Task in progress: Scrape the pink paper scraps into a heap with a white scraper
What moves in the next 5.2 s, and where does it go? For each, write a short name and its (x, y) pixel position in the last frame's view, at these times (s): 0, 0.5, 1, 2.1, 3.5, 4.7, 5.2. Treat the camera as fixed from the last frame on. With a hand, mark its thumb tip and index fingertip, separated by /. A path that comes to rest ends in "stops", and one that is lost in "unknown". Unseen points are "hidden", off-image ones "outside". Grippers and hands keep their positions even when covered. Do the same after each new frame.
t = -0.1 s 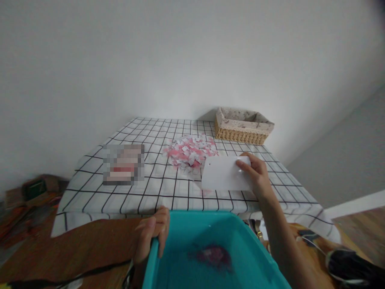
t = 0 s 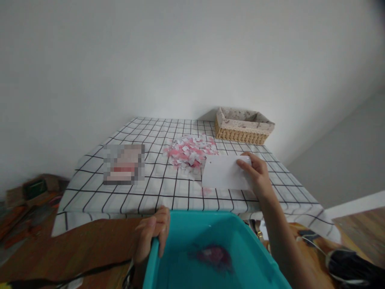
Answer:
white plastic scraper: (227, 173) (226, 177) (226, 177) (232, 162) (222, 160) (218, 165) (220, 165)
teal plastic tub: (212, 255) (212, 256) (212, 256) (206, 248) (204, 241) stops
left hand: (154, 215)/(159, 259) (153, 216)/(159, 261) (154, 216)/(159, 261) (150, 208)/(153, 253) stops
right hand: (237, 161)/(241, 165) (236, 164)/(241, 169) (235, 164)/(239, 169) (245, 155)/(244, 155) (231, 164)/(226, 161) (233, 163)/(230, 163) (234, 164)/(231, 165)

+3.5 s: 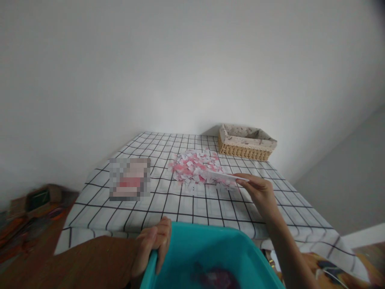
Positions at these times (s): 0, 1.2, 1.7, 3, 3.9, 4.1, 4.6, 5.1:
white plastic scraper: (226, 177) (222, 183) (224, 183) (223, 190) (229, 180) (228, 180) (234, 181) (237, 179)
teal plastic tub: (209, 267) (209, 268) (209, 268) (216, 276) (213, 271) (212, 270) (213, 267) (213, 266)
left hand: (155, 228)/(154, 276) (155, 227)/(153, 277) (155, 228)/(155, 277) (158, 240)/(162, 288) (155, 230)/(157, 282) (150, 227)/(153, 279) (156, 225)/(157, 273) (158, 224)/(155, 270)
right hand: (235, 182)/(231, 178) (238, 181)/(235, 181) (238, 182)/(236, 182) (236, 183)/(235, 185) (242, 175)/(240, 175) (240, 176)/(239, 176) (246, 176)/(246, 177) (250, 174)/(250, 175)

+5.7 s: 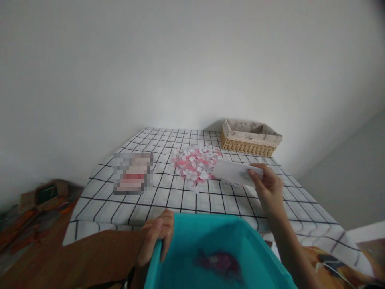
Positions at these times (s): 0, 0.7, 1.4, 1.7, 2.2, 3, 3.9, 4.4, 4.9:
white plastic scraper: (237, 173) (234, 173) (234, 176) (234, 176) (234, 177) (238, 174) (233, 178) (230, 180) (228, 184)
teal plastic tub: (216, 258) (215, 257) (216, 259) (216, 259) (214, 259) (214, 259) (214, 259) (213, 270) (218, 269)
left hand: (161, 218)/(157, 264) (164, 222)/(159, 264) (161, 217)/(160, 261) (162, 217)/(161, 260) (158, 220)/(160, 264) (158, 220)/(158, 264) (160, 221)/(158, 265) (156, 228)/(157, 276) (160, 229)/(163, 275)
right hand: (249, 172)/(248, 171) (245, 172)/(243, 172) (245, 173)/(243, 174) (246, 173)/(244, 174) (248, 173)/(247, 173) (249, 171)/(248, 171) (246, 173)/(245, 175) (244, 174)/(243, 176) (241, 175)/(241, 177)

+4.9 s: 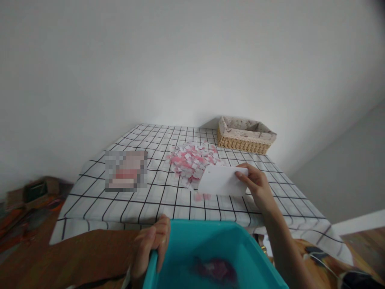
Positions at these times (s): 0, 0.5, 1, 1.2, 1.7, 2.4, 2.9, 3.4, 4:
white plastic scraper: (223, 181) (225, 182) (228, 175) (227, 176) (224, 178) (232, 175) (227, 180) (226, 173) (218, 172)
teal plastic tub: (211, 264) (211, 265) (211, 255) (211, 256) (212, 264) (210, 257) (210, 257) (209, 256) (207, 251)
left hand: (153, 226)/(156, 271) (155, 226)/(156, 274) (155, 214)/(157, 259) (154, 214)/(154, 261) (158, 233)/(159, 279) (153, 216)/(154, 264) (153, 217)/(154, 265) (153, 217)/(154, 264) (153, 217)/(154, 261)
right hand: (236, 172)/(236, 174) (238, 172)/(238, 175) (240, 168)/(240, 167) (239, 169)/(238, 169) (236, 171)/(237, 173) (245, 166)/(244, 166) (237, 170)/(237, 171) (239, 169)/(235, 168) (231, 176)/(227, 173)

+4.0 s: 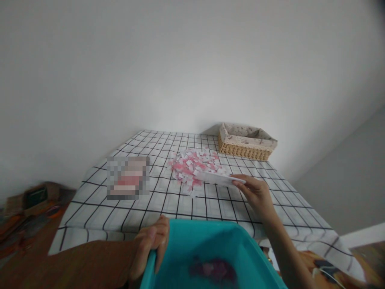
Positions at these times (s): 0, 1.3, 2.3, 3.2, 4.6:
white plastic scraper: (220, 179) (215, 183) (213, 178) (211, 185) (222, 179)
right hand: (233, 183)/(229, 180) (227, 183)/(221, 183) (225, 177)/(221, 175) (224, 182)/(222, 185) (236, 178)/(232, 180)

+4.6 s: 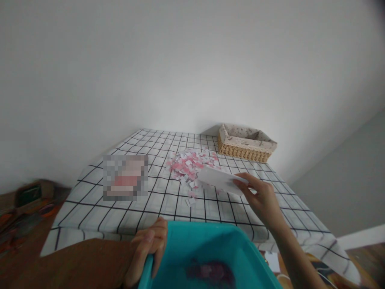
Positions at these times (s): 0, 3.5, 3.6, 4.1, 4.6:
white plastic scraper: (222, 181) (232, 173) (244, 176) (241, 187) (247, 180)
right hand: (236, 179)/(232, 181) (244, 169)/(241, 170) (256, 172)/(253, 172) (248, 176)/(246, 176) (258, 171)/(256, 172)

